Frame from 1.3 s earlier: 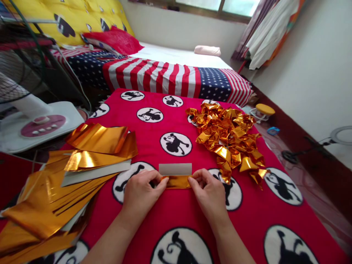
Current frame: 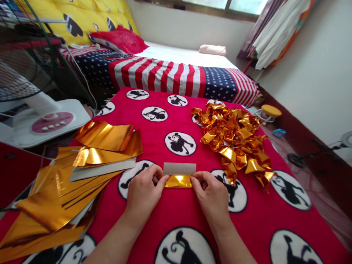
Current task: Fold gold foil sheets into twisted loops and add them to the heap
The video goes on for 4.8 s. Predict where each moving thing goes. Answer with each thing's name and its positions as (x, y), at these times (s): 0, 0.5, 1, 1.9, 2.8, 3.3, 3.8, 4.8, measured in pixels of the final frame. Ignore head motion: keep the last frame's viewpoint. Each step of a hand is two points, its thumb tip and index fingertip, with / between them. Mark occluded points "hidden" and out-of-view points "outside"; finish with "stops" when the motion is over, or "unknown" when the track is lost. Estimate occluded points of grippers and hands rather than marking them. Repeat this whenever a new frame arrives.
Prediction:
left hand: (165, 176)/(161, 179) (165, 176)/(162, 177) (166, 176)/(164, 178) (171, 178)/(172, 176) (183, 198)/(190, 191) (171, 186)/(180, 179) (166, 174)/(164, 173) (175, 179)/(177, 177)
right hand: (195, 177)/(194, 180) (195, 178)/(194, 180) (194, 178)/(194, 180) (190, 179)/(190, 180) (190, 181)/(191, 180) (187, 181)/(190, 180) (190, 180)/(190, 180) (190, 183)/(190, 178)

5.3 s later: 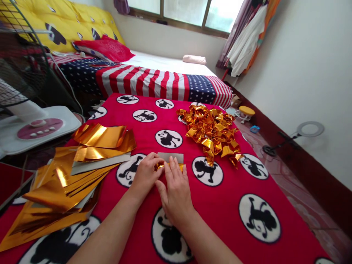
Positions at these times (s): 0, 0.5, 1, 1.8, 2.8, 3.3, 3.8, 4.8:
left hand: (163, 166)/(166, 165) (165, 167)/(173, 163) (169, 168)/(173, 166) (168, 167)/(170, 162) (171, 173)/(176, 171) (171, 173)/(176, 169) (167, 168)/(172, 167) (168, 169)/(171, 167)
right hand: (162, 178)/(165, 162) (182, 173)/(180, 172) (182, 173)/(179, 174) (181, 173)/(179, 170) (182, 172)/(178, 168) (181, 171)/(178, 165) (175, 168)/(180, 167) (175, 168)/(180, 165)

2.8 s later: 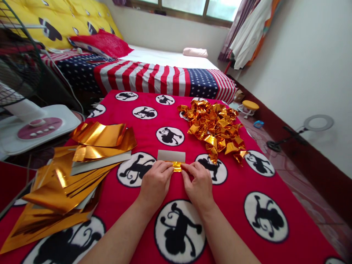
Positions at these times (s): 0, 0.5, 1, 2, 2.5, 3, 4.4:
left hand: (173, 171)/(178, 169) (173, 171)/(179, 167) (169, 166)/(174, 166) (170, 168)/(173, 165) (163, 168)/(172, 165) (166, 168)/(173, 165) (170, 172)/(179, 168)
right hand: (185, 170)/(180, 166) (184, 169)/(180, 163) (177, 166)/(182, 165) (178, 166)/(183, 163) (187, 170)/(183, 163) (181, 168)/(183, 163) (186, 163)/(186, 161)

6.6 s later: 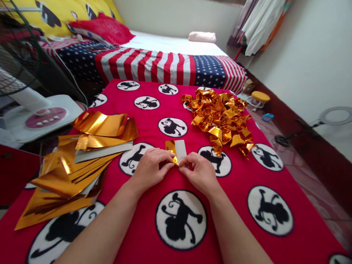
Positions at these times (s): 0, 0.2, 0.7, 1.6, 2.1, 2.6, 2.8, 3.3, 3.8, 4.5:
right hand: (182, 168)/(180, 167) (181, 168)/(181, 168) (181, 167)/(182, 170) (181, 167)/(181, 171) (183, 168)/(181, 171) (181, 165)/(176, 165) (181, 166)/(176, 166) (181, 169)/(179, 177) (185, 166)/(181, 165) (179, 166)/(176, 166)

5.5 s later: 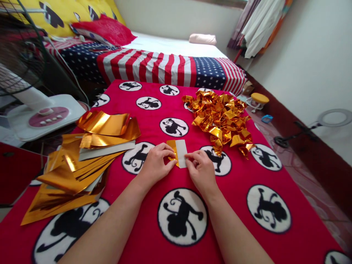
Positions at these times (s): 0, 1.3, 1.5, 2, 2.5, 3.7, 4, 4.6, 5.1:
gold foil sheet with grey backing: (178, 153) (180, 149) (180, 150) (180, 149) (181, 149) (180, 149) (180, 149) (180, 148) (181, 143)
right hand: (189, 160)/(184, 158) (182, 165)/(180, 165) (182, 164)/(180, 165) (180, 163)/(181, 165) (181, 163)/(183, 164) (181, 163)/(182, 159) (181, 163)/(180, 157) (179, 154)/(179, 155) (169, 157)/(169, 144)

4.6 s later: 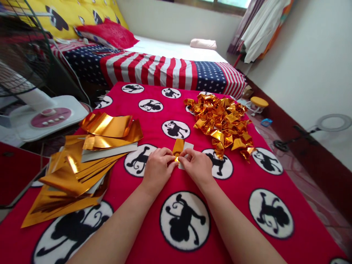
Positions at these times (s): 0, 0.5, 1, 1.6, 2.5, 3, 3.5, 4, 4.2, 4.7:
right hand: (181, 157)/(181, 157) (171, 160)/(171, 147) (176, 146)/(179, 132) (189, 161)/(189, 146) (186, 164)/(182, 165) (183, 161)/(182, 162) (185, 160)/(185, 155) stops

